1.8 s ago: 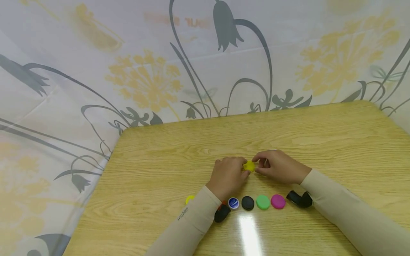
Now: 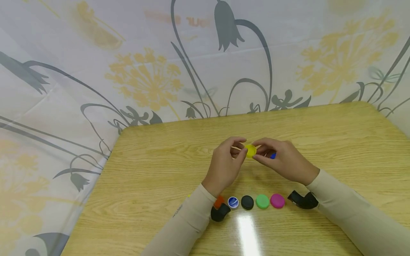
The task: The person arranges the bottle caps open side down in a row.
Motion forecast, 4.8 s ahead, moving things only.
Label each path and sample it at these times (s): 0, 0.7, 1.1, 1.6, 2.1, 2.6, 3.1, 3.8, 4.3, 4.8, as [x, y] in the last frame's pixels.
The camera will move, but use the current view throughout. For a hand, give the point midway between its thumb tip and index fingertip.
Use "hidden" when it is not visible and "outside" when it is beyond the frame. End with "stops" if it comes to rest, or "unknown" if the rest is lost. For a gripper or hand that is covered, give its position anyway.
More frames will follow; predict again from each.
yellow bottle cap: [250, 151] [252, 151] [254, 149] [254, 147] [256, 149] [266, 160] [282, 181] [293, 196] stops
left hand: [249, 145] [253, 146] [254, 147] [254, 147] [256, 149] [265, 161] [280, 181] [290, 197] [290, 200] [288, 201]
right hand: [253, 152] [254, 149] [255, 149] [256, 147] [257, 149] [268, 160] [283, 181] [293, 196] [293, 198] [293, 200]

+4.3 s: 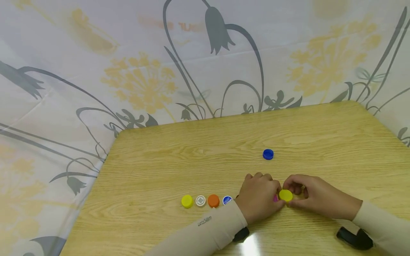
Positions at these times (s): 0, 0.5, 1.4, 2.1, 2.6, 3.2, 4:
solid blue bottle cap: [268, 154] [268, 154] [268, 154] [268, 154] [268, 154] [268, 153] [270, 142]
left hand: [283, 197] [281, 199] [266, 153] [266, 153] [264, 154] [265, 155] [267, 142]
right hand: [285, 195] [285, 197] [276, 156] [271, 155] [271, 155] [271, 155] [272, 145]

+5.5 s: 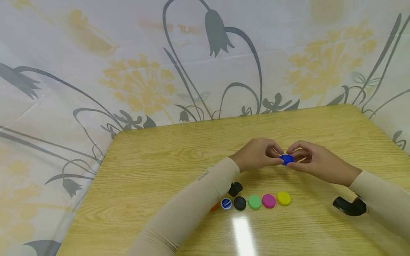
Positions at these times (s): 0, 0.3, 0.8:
solid blue bottle cap: [287, 159] [297, 176] [300, 194]
left hand: [284, 159] [294, 178] [296, 196]
right hand: [288, 160] [298, 178] [300, 195]

